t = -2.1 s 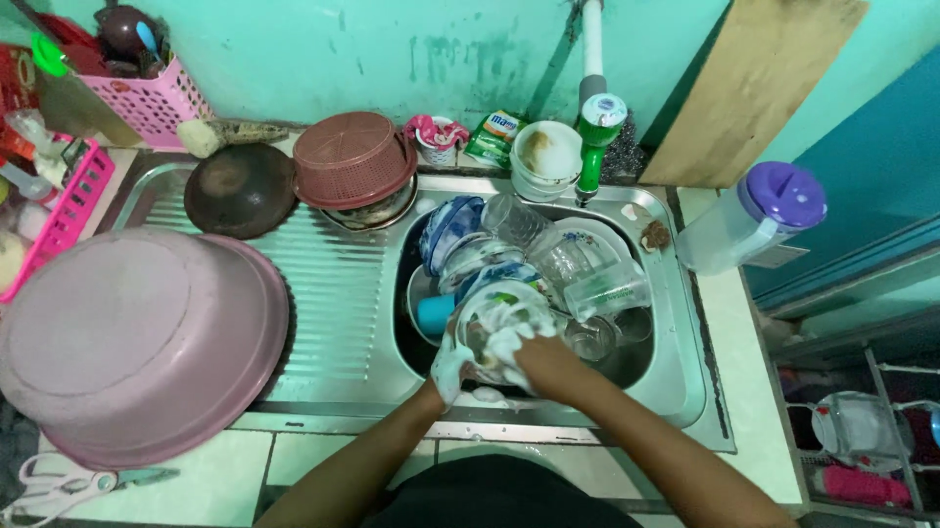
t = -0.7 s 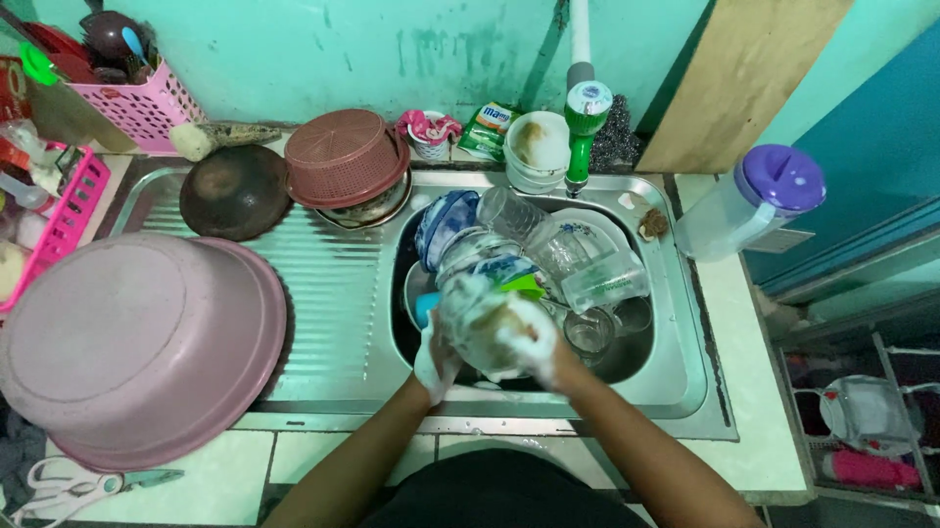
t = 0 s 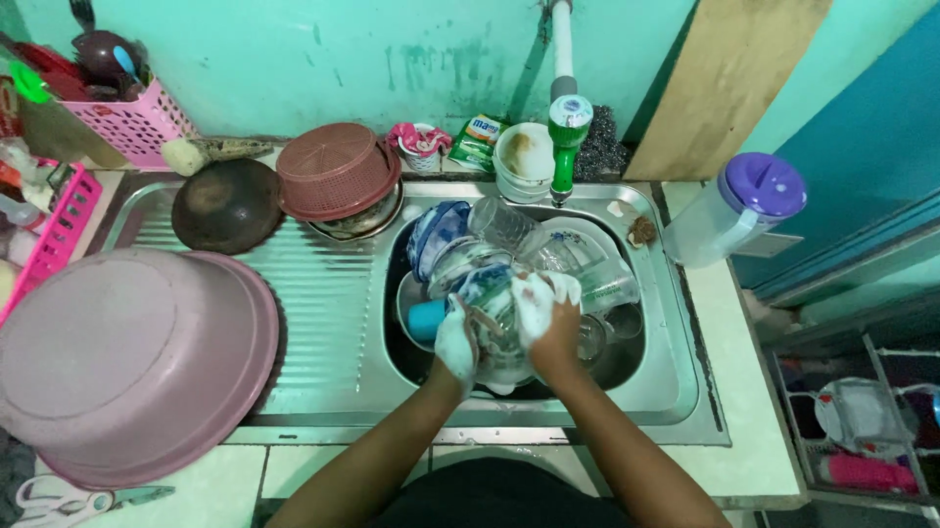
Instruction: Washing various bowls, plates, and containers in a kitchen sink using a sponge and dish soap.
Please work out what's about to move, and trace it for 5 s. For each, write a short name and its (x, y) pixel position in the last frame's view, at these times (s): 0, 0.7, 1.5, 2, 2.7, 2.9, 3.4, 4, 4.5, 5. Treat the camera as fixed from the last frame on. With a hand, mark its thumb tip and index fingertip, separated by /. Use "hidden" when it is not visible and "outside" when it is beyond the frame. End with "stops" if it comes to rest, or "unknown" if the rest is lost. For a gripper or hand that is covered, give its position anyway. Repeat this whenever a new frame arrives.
yellow-brown sponge: (535, 293) (541, 303) (515, 275) (478, 358) (493, 316) (482, 359) (485, 339) (557, 268) (557, 291) (553, 300)
clear glass bowl: (496, 323) (488, 320) (490, 320) (485, 310) (492, 331) (468, 324) (491, 324) (476, 250) (475, 267) (474, 277)
left hand: (455, 291)/(496, 298) (420, 291)/(462, 311) (437, 292)/(467, 323) (421, 288)/(462, 284) (447, 310)/(483, 319) (401, 300)/(460, 298) (439, 304)/(472, 313) (424, 244)/(446, 242) (423, 253)/(439, 258) (470, 325)/(473, 341)
right hand: (528, 293)/(522, 276) (523, 312)/(527, 299) (497, 269)/(509, 275) (488, 338)/(492, 332) (490, 358)/(491, 319) (471, 388)/(459, 367) (487, 370)/(491, 338) (569, 287)/(569, 259) (571, 307)/(575, 285) (564, 317)/(567, 296)

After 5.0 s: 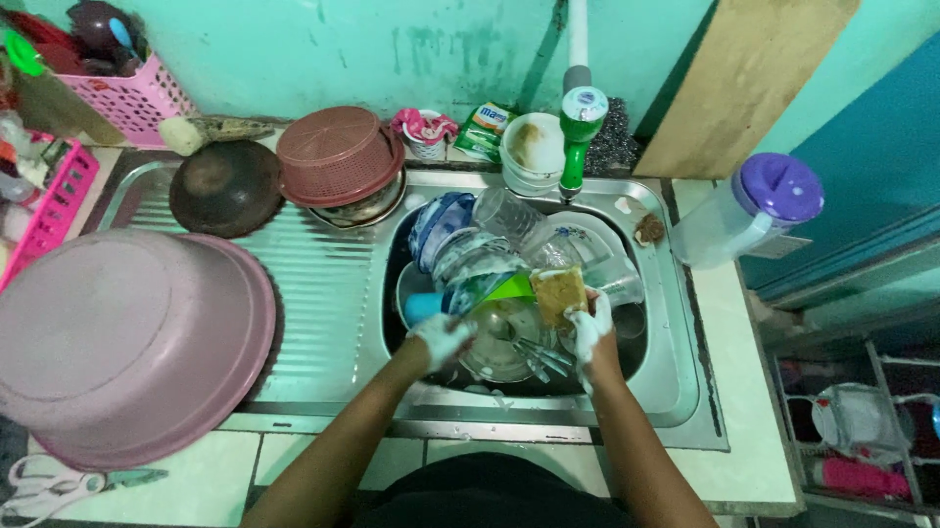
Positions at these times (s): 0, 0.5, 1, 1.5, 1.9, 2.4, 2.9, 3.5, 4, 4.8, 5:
yellow-brown sponge: (560, 295) (554, 307) (579, 310) (537, 351) (492, 371) (477, 362) (486, 358) (511, 385) (541, 384) (578, 274) (567, 190)
clear ribbed glass bowl: (499, 342) (503, 344) (501, 346) (501, 355) (504, 348) (499, 348) (500, 350) (508, 356) (519, 353) (464, 320) (429, 260)
left hand: (474, 317)/(476, 334) (477, 349)/(458, 332) (476, 348)/(455, 322) (480, 347)/(457, 332) (471, 334)/(452, 332) (473, 338)/(462, 329) (479, 338)/(485, 314) (506, 361)/(496, 315) (518, 334)/(519, 324) (443, 330)/(448, 321) (405, 275)/(398, 246)
right hand: (570, 313)/(574, 292) (567, 323)/(569, 301) (587, 328)/(594, 317) (553, 349)/(532, 332) (488, 393)/(506, 373) (478, 376)/(487, 374) (478, 359)/(490, 354) (503, 378)/(504, 348) (535, 367)/(531, 341) (585, 279)/(588, 256) (571, 206)/(575, 187)

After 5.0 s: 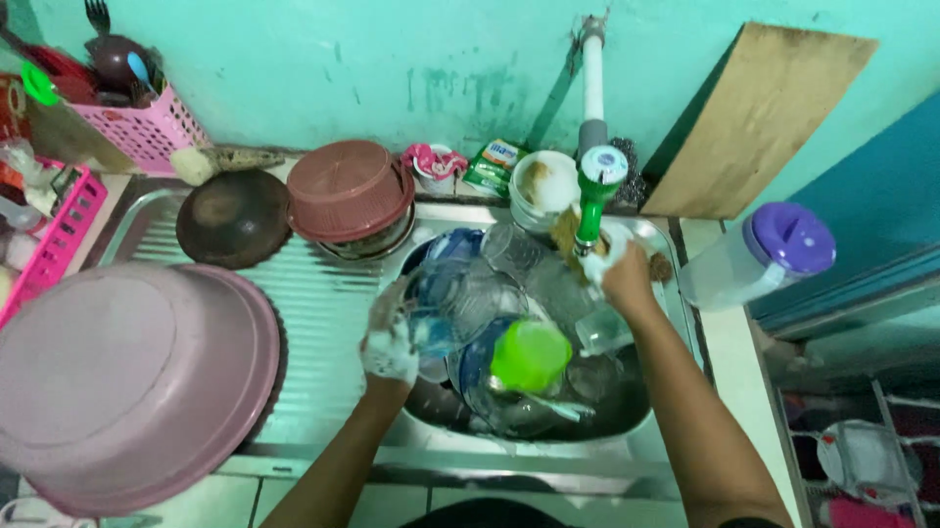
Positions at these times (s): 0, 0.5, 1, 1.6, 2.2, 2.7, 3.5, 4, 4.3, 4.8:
yellow-brown sponge: (576, 238) (562, 202) (551, 174) (481, 339) (504, 333) (508, 372) (485, 387) (476, 345) (497, 398) (471, 368)
clear ribbed glass bowl: (438, 308) (476, 282) (494, 299) (497, 334) (499, 361) (501, 369) (489, 360) (490, 360) (489, 370) (495, 368)
left hand: (412, 320)/(406, 290) (416, 288)/(429, 289) (456, 317)/(455, 294) (466, 354)/(461, 327) (427, 344)/(453, 345) (457, 352)/(464, 338) (442, 346)/(457, 336) (444, 355)/(452, 326) (447, 350)/(456, 334) (445, 354)/(460, 342)
right hand: (580, 254)/(584, 235) (542, 180)/(535, 172) (551, 187)/(557, 169) (468, 356)/(479, 322) (504, 345)/(509, 342) (501, 398)/(510, 397) (492, 409)/(467, 387) (475, 398)/(463, 361) (522, 411)/(509, 402) (453, 387)/(455, 364)

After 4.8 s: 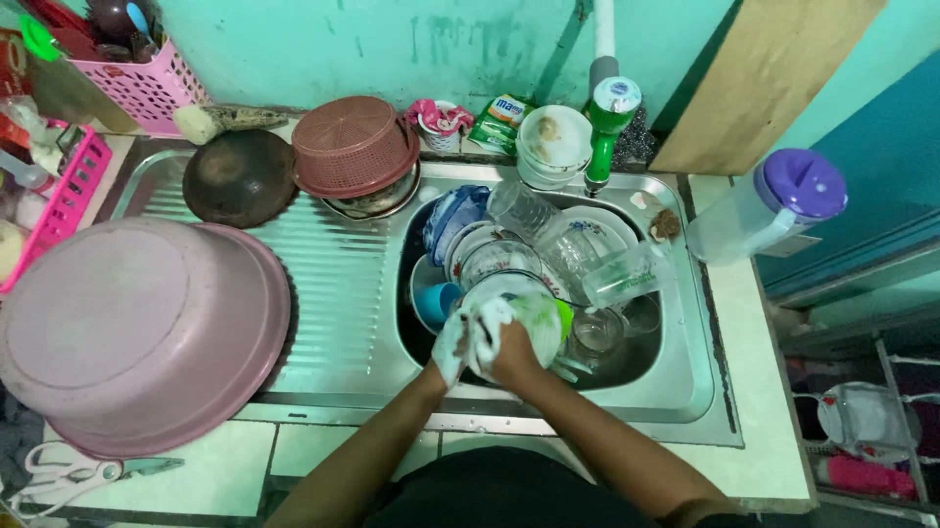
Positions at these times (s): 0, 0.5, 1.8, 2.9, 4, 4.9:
yellow-brown sponge: (491, 321) (500, 336) (484, 367) (519, 321) (560, 306) (579, 299)
clear ribbed glass bowl: (511, 326) (477, 324) (490, 317) (470, 321) (484, 244) (490, 237)
left hand: (462, 311)/(477, 301) (449, 302)/(468, 298) (437, 290)/(474, 291) (440, 292)/(487, 290) (454, 263)/(470, 252) (476, 241)/(475, 232)
right hand: (474, 339)/(475, 317) (487, 360)/(489, 338) (478, 392)/(461, 376) (505, 338)/(495, 311) (563, 309)/(556, 297) (587, 302)/(579, 290)

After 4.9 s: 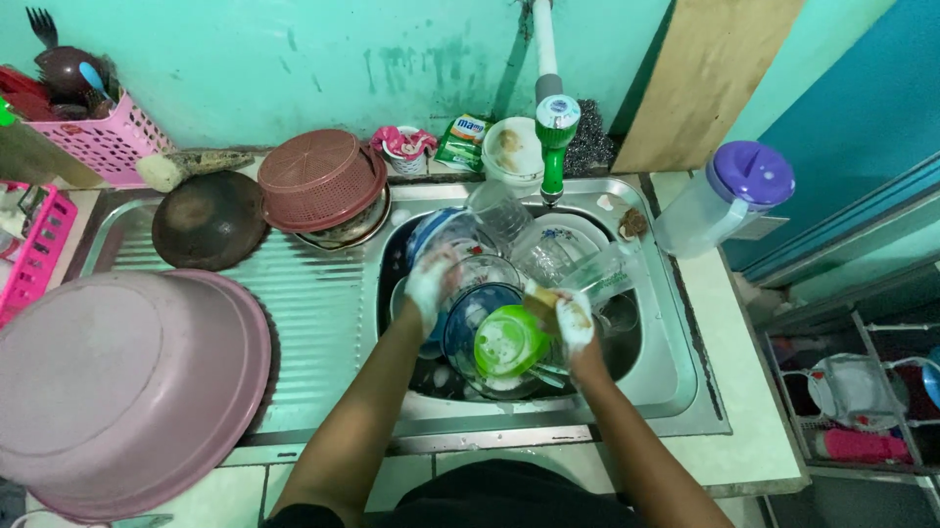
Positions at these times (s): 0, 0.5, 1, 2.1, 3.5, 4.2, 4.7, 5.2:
yellow-brown sponge: (552, 304) (580, 295) (564, 302) (550, 313) (501, 350) (490, 341) (546, 299) (541, 294)
lime green plastic lid: (511, 340) (511, 340) (511, 340) (520, 331) (483, 344) (472, 294) (493, 317) (494, 326)
small round clear plastic cap: (498, 346) (498, 346) (503, 348) (419, 269) stops
left hand: (447, 258)/(446, 249) (491, 338)/(476, 307) (511, 353)/(501, 319) (534, 355)/(516, 299) (476, 348)/(484, 288) (480, 306)/(465, 264) (480, 323)/(468, 292) (450, 304)/(468, 298)
right hand: (560, 307)/(552, 295) (576, 302)/(582, 276) (562, 312)/(560, 291) (556, 301)/(553, 282) (526, 372)/(523, 369) (478, 327)/(475, 331) (531, 289)/(527, 279) (529, 306)/(534, 280)

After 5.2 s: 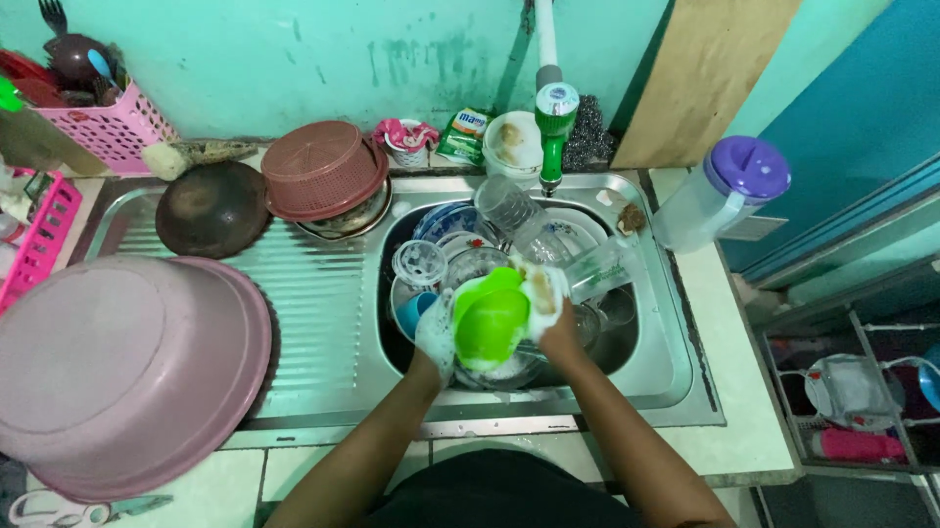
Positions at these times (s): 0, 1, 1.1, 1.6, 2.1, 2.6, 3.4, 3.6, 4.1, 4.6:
yellow-brown sponge: (539, 289) (509, 326) (500, 309) (490, 303) (475, 357) (514, 327) (475, 338) (484, 352) (465, 353) (501, 309)
lime green plastic lid: (491, 317) (502, 316) (506, 319) (513, 302) (480, 300) (468, 300) (488, 311) (474, 312) (471, 320) (467, 333)
left hand: (449, 298)/(467, 292) (484, 330)/(480, 318) (487, 336)/(486, 324) (472, 313)/(484, 309) (445, 303)/(469, 303) (450, 301)/(473, 294) (448, 311)/(475, 309) (433, 297)/(468, 294) (424, 302)/(457, 300) (438, 300)/(465, 296)
right hand: (526, 301)/(532, 276) (519, 289)/(485, 294) (520, 298)/(495, 299) (499, 316)/(501, 300) (471, 384)/(466, 373) (498, 343)/(519, 322) (470, 367)/(464, 336) (481, 376)/(468, 350) (462, 387)/(473, 366) (497, 328)/(489, 311)

